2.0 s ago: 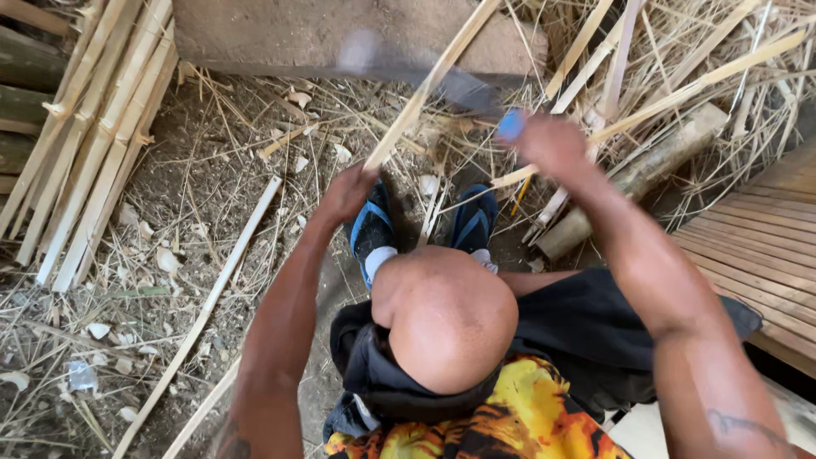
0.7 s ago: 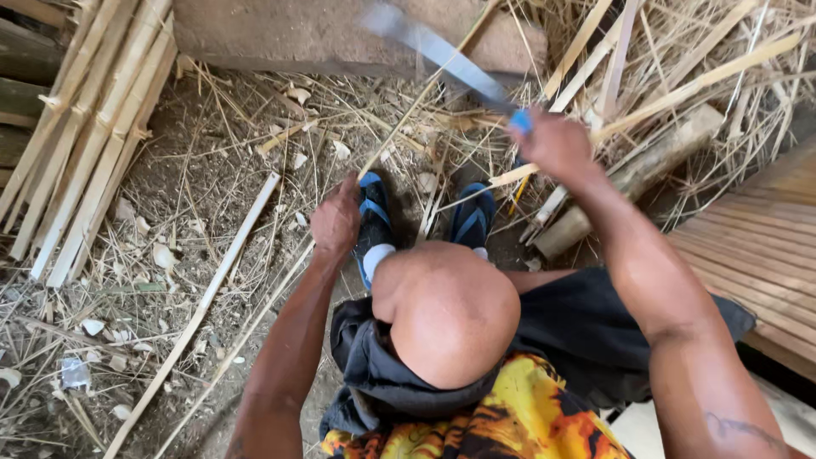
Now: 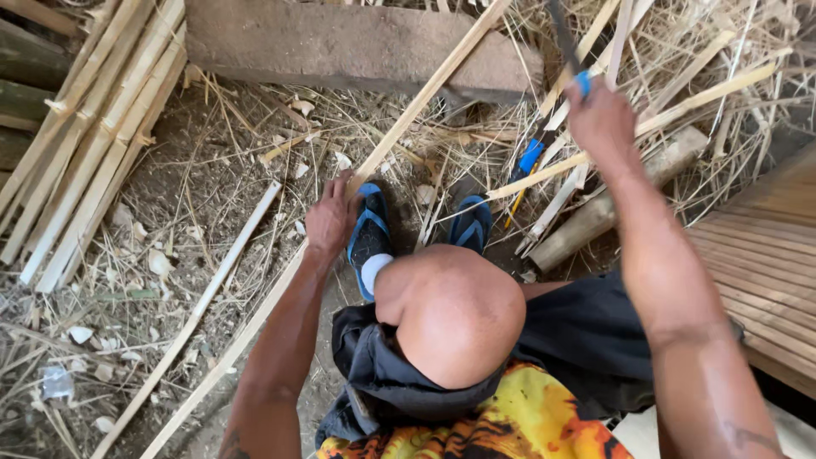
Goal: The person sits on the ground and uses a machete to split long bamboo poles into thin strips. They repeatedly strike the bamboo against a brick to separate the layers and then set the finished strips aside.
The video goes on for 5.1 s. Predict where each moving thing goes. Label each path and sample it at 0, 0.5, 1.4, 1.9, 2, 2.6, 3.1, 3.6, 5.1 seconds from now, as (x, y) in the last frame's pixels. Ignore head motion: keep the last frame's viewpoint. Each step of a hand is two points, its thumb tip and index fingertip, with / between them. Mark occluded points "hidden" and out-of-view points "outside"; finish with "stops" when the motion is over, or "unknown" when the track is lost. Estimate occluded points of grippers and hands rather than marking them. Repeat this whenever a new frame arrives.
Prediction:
machete with blue handle: (566, 41) (396, 159) (378, 182) (423, 94) (376, 181) (566, 34) (444, 57) (445, 63) (484, 98)
long bamboo strip with green back: (334, 210) (334, 214) (329, 217) (324, 216) (317, 220) (280, 251) (269, 253) (192, 316) (402, 34)
left hand: (360, 194)/(348, 171) (358, 183)/(350, 179) (354, 189)/(353, 188) (345, 195)/(337, 207) (339, 195)/(331, 200) (320, 207)/(316, 200) (321, 179)/(321, 163) (316, 200)/(293, 169) (363, 197)/(349, 176)
right hand: (572, 79)/(584, 89) (447, 198)/(470, 180) (433, 193)/(452, 185) (467, 146)/(488, 138) (432, 208)/(454, 190) (557, 86)/(560, 96) (476, 127)/(499, 115) (503, 159)/(504, 132) (474, 185)/(481, 181)

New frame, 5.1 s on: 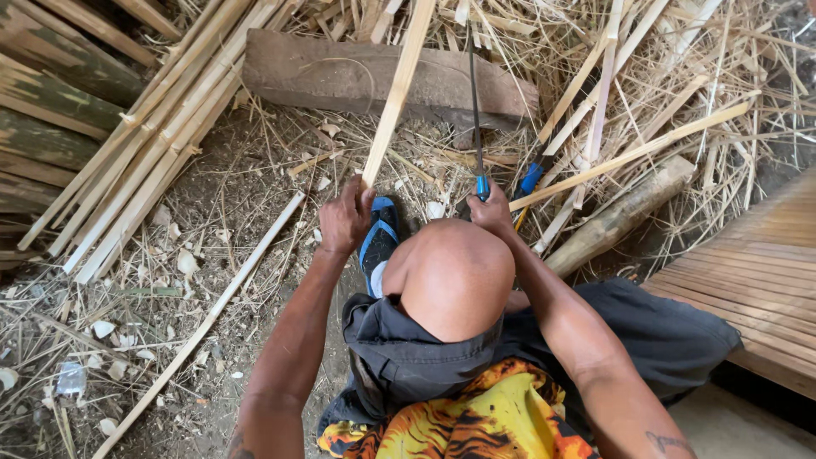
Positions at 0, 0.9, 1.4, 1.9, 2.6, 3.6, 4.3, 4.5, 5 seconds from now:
machete with blue handle: (477, 121) (454, 97) (406, 135) (384, 188) (393, 158) (513, 69) (394, 193) (443, 102) (398, 154)
long bamboo strip with green back: (411, 57) (425, 94) (416, 104) (409, 109) (385, 146) (372, 161) (376, 159) (371, 167) (381, 165)
left hand: (371, 189)/(359, 174) (381, 168)/(377, 155) (363, 209)/(360, 223) (353, 213)/(351, 227) (350, 217)/(342, 216) (329, 239)/(320, 245) (340, 214)/(337, 221) (342, 218)/(335, 223) (355, 218)/(358, 229)
right hand: (468, 196)/(475, 192) (472, 174)/(481, 166) (444, 173)/(464, 174) (452, 188)/(471, 177) (441, 191)/(461, 181) (524, 114)/(529, 127) (452, 208)/(475, 204) (474, 150)/(495, 151) (447, 197)/(465, 194)

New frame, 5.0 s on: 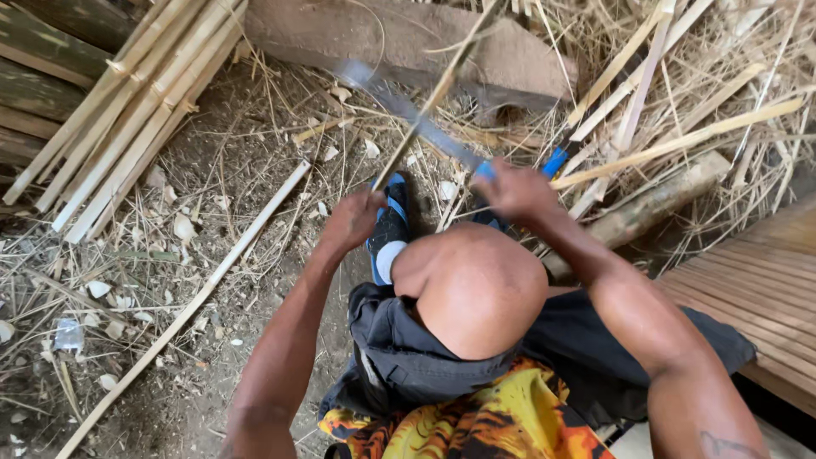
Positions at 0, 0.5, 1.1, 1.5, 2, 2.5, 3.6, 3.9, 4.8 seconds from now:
machete with blue handle: (428, 128) (476, 79) (448, 98) (512, 66) (509, 53) (490, 67) (439, 130) (479, 82) (442, 114)
long bamboo strip with green back: (408, 138) (409, 127) (413, 123) (382, 162) (363, 191) (363, 203) (355, 204) (353, 206) (368, 183)
left hand: (376, 196)/(378, 206) (356, 210)/(355, 220) (415, 129)/(417, 131) (394, 181)/(385, 182) (358, 206)/(352, 203) (363, 208)/(353, 217) (357, 212)/(350, 223) (358, 206)/(353, 200) (419, 127)/(410, 132)
right hand: (479, 181)/(498, 177) (512, 136)/(529, 137) (492, 150)/(512, 152) (535, 121)/(551, 130) (523, 115)/(545, 97) (515, 130)/(538, 134) (504, 152)/(521, 153) (520, 149)/(538, 151) (497, 154)/(514, 157)

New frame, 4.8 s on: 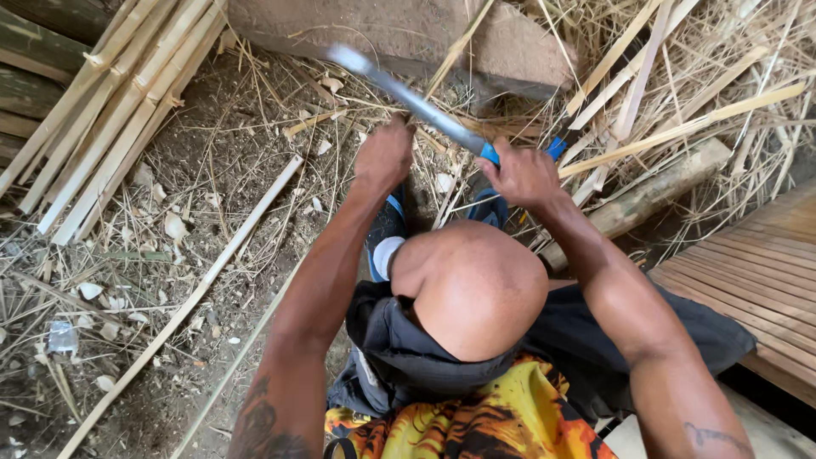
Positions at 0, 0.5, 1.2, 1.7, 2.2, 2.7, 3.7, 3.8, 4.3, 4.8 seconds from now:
machete with blue handle: (431, 113) (567, 40) (441, 97) (408, 133) (503, 53) (407, 173) (435, 97) (518, 60) (422, 120) (454, 93)
long bamboo strip with green back: (357, 185) (330, 228) (338, 203) (346, 198) (354, 202) (358, 196) (341, 199) (330, 219) (355, 205) (337, 206)
left hand: (408, 127)/(399, 131) (333, 225)/(329, 231) (350, 194)/(351, 197) (365, 188)/(352, 188) (357, 211)/(349, 210) (360, 204)/(357, 200) (354, 194)/(355, 185) (336, 223)/(340, 210) (369, 194)/(373, 182) (351, 196)/(341, 198)
right hand: (487, 154)/(506, 156) (559, 89)/(565, 101) (491, 151)/(508, 146) (457, 183)/(479, 171) (516, 114)/(539, 120) (468, 185)/(487, 170) (481, 150)/(504, 147) (530, 105)/(548, 116) (463, 174)/(483, 167) (496, 151)/(514, 147)

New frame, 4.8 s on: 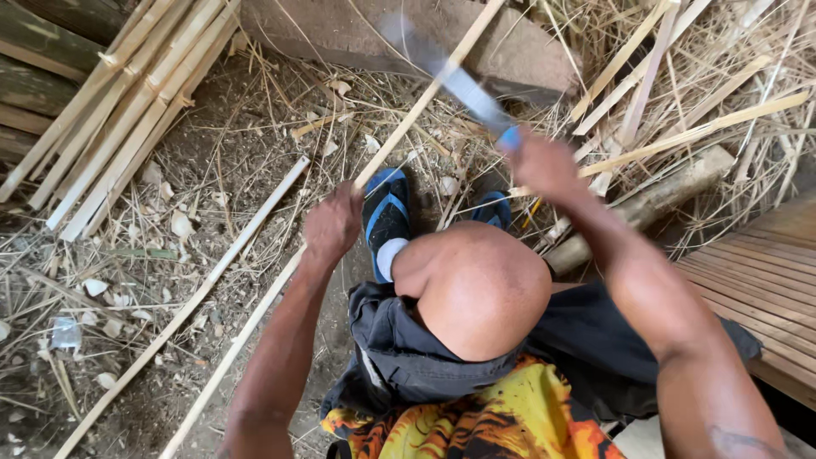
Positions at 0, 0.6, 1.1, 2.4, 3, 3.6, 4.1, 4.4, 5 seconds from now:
machete with blue handle: (464, 87) (579, 34) (473, 92) (485, 72) (438, 130) (479, 83) (568, 46) (423, 141) (614, 27)
long bamboo strip with green back: (347, 198) (342, 212) (352, 216) (352, 215) (372, 190) (377, 201) (361, 216) (360, 203) (348, 210)
left hand: (361, 187)/(351, 190) (349, 206)/(343, 219) (372, 196)/(366, 202) (366, 207)/(362, 188) (407, 147)/(403, 135) (386, 195)/(388, 203) (366, 217)/(364, 223) (384, 187)/(371, 184) (354, 211)/(348, 214)
right hand: (505, 144)/(523, 141) (577, 84)/(588, 102) (500, 151)/(519, 155) (514, 139)/(534, 143) (490, 168)/(510, 161) (511, 143)/(525, 145) (573, 105)/(594, 113) (478, 184)/(496, 177) (594, 85)/(603, 98)

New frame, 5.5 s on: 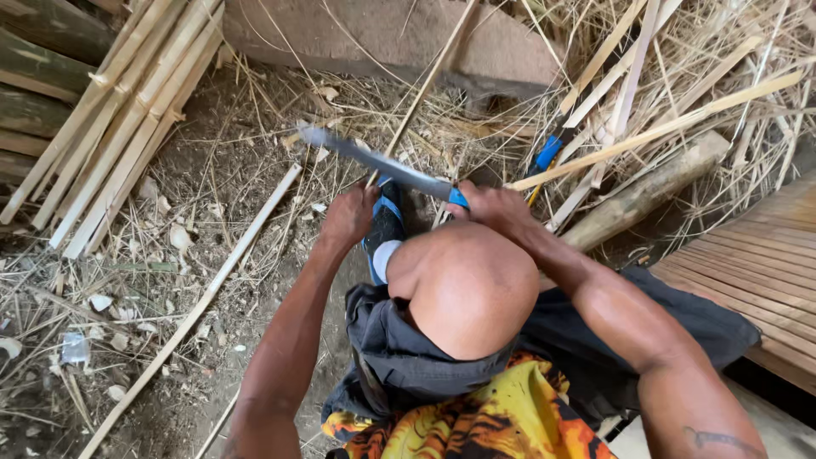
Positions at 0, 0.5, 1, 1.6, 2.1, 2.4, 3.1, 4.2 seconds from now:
machete with blue handle: (398, 171) (496, 69) (433, 114) (482, 74) (498, 68) (413, 150) (426, 125) (494, 70)
long bamboo strip with green back: (354, 210) (335, 213) (355, 204) (331, 233) (326, 239) (326, 231) stops
left hand: (370, 188)/(367, 192) (364, 160)/(360, 162) (394, 138)/(390, 131) (350, 207)/(346, 194) (347, 216)/(339, 212) (349, 205)/(354, 207) (357, 199)/(357, 193) (354, 207)/(348, 201)
right hand: (454, 198)/(470, 186) (519, 122)/(539, 127) (480, 168)/(501, 166) (503, 133)/(529, 125) (516, 122)/(549, 109) (469, 184)/(492, 178) (470, 184)/(493, 170) (520, 131)/(542, 135)

